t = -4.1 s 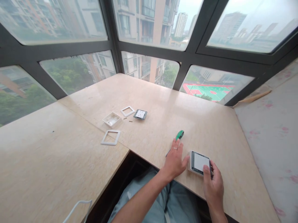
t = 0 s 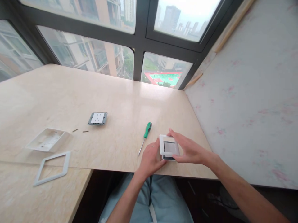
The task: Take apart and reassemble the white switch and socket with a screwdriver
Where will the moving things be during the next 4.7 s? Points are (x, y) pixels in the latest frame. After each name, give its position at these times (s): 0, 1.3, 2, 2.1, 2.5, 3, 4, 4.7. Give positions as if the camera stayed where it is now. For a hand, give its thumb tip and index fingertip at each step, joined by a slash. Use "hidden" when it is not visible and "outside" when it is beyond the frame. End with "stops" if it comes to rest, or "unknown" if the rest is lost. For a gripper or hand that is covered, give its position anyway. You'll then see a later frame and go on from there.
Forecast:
white socket cover frame: (169, 146) (171, 150) (172, 151) (172, 151) (172, 150) (172, 150) (167, 146) (114, 142)
left hand: (167, 159)/(162, 139) (165, 159)/(163, 140) (170, 162)/(164, 140) (171, 163)/(165, 140) (171, 162)/(165, 140) (170, 158)/(165, 141) (168, 161)/(157, 140) (119, 151)/(97, 141)
right hand: (173, 154)/(168, 128) (176, 159)/(175, 137) (176, 160)/(175, 139) (177, 160)/(175, 139) (176, 159)/(174, 140) (176, 159)/(174, 140) (170, 156)/(175, 132) (122, 157)/(120, 133)

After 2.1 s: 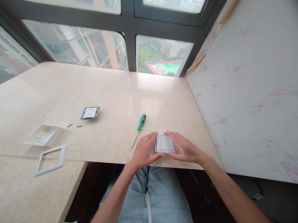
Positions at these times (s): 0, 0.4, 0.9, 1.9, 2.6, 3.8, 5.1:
white socket cover frame: (165, 143) (165, 142) (165, 142) (157, 138) (103, 136) (80, 135) (80, 135)
thin white switch cover frame: (50, 160) (50, 160) (50, 160) (50, 160) (50, 160) (50, 160) (27, 173)
left hand: (164, 155)/(158, 132) (163, 155)/(157, 132) (162, 150)/(157, 133) (157, 154)/(145, 132) (107, 145)/(82, 135) (69, 146)/(36, 145) (40, 181)/outside
right hand: (170, 152)/(166, 131) (169, 151)/(165, 132) (169, 152)/(166, 132) (159, 149)/(162, 123) (105, 151)/(97, 127) (130, 165)/(124, 151) (132, 174)/(127, 162)

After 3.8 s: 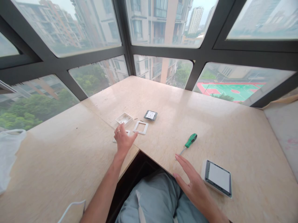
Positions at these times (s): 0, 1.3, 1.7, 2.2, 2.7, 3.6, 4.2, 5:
thin white switch cover frame: (121, 136) (118, 137) (164, 145) (223, 176) (219, 175) (217, 174) stops
left hand: (136, 132)/(124, 123) (120, 145)/(109, 130) (158, 157)/(150, 126) (212, 187)/(225, 150) (209, 184)/(224, 152) (213, 185)/(218, 153) (213, 185)/(216, 159) (211, 187)/(217, 160)
right hand: (176, 172)/(175, 156) (179, 182)/(176, 168) (198, 187)/(197, 169) (228, 194)/(245, 171) (224, 189)/(231, 165) (225, 190)/(230, 166) (224, 189)/(228, 165) (224, 190)/(226, 165)

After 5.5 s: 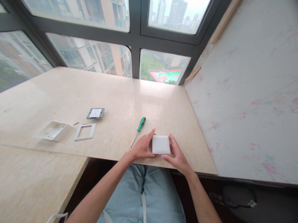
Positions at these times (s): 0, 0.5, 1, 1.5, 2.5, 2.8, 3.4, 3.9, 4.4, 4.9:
white switch with back box: (161, 145) (162, 147) (173, 147) (190, 144) (199, 142) stops
thin white switch cover frame: (161, 144) (162, 147) (173, 147) (191, 143) (200, 141) stops
white open mounting box: (53, 131) (53, 131) (53, 131) (53, 131) (53, 131) (53, 131) (53, 131) (45, 134) (118, 136) (151, 141)
left hand: (156, 156)/(155, 128) (159, 158)/(152, 131) (168, 156)/(161, 136) (165, 153)/(162, 135) (162, 152)/(163, 141) (157, 156)/(159, 145) (69, 136)/(66, 131) (56, 138)/(18, 132) (125, 144)/(98, 130) (158, 149)/(141, 136)
right hand: (162, 155)/(171, 134) (164, 156)/(173, 139) (166, 154)/(189, 140) (182, 146)/(208, 141) (191, 143)/(216, 143) (193, 151)/(213, 146) (147, 147)/(149, 139) (148, 148)/(149, 141) (152, 144)/(152, 139) (154, 145)/(158, 132)

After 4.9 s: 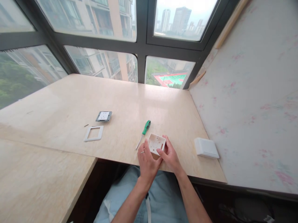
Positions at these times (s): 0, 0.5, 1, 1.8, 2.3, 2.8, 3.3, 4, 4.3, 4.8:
white open mounting box: (156, 144) (156, 146) (154, 148) (152, 147) (153, 148) (150, 148) (150, 148) (150, 148) (150, 148) (152, 149)
white and grey socket module: (104, 116) (104, 116) (104, 116) (104, 116) (104, 116) (104, 116) (106, 117) (138, 123) (157, 140) (151, 145)
green-handled screwdriver: (144, 132) (144, 132) (144, 132) (145, 132) (136, 127) (132, 126) (131, 130) (131, 126) stops
left hand: (163, 153)/(146, 139) (159, 157)/(146, 140) (147, 158)/(149, 137) (137, 142)/(139, 136) (129, 135)/(130, 136) (127, 136)/(130, 134) (130, 140)/(133, 139) (128, 138)/(131, 136) (136, 144)/(136, 135) (150, 159)/(146, 133)
right hand: (159, 148)/(163, 136) (160, 147)/(163, 139) (162, 151)/(161, 146) (159, 148)/(160, 141) (158, 148)/(160, 141) (151, 130)/(152, 126) (106, 126)/(104, 111) (139, 133)/(139, 113) (157, 150)/(159, 129) (154, 158)/(153, 134)

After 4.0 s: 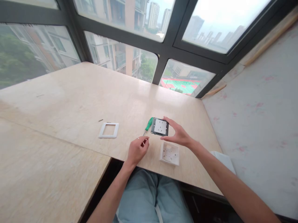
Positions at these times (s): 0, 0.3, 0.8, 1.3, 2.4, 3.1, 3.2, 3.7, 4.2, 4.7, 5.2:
white and grey socket module: (160, 127) (177, 147) (171, 152) (172, 152) (173, 152) stops
left hand: (147, 140)/(150, 139) (157, 149)/(156, 139) (168, 167)/(167, 139) (168, 161)/(167, 140) (171, 164)/(169, 141) stops
right hand: (161, 138)/(163, 117) (178, 159)/(179, 137) (173, 166)/(174, 141) (174, 164)/(176, 143) (176, 165)/(180, 143) stops

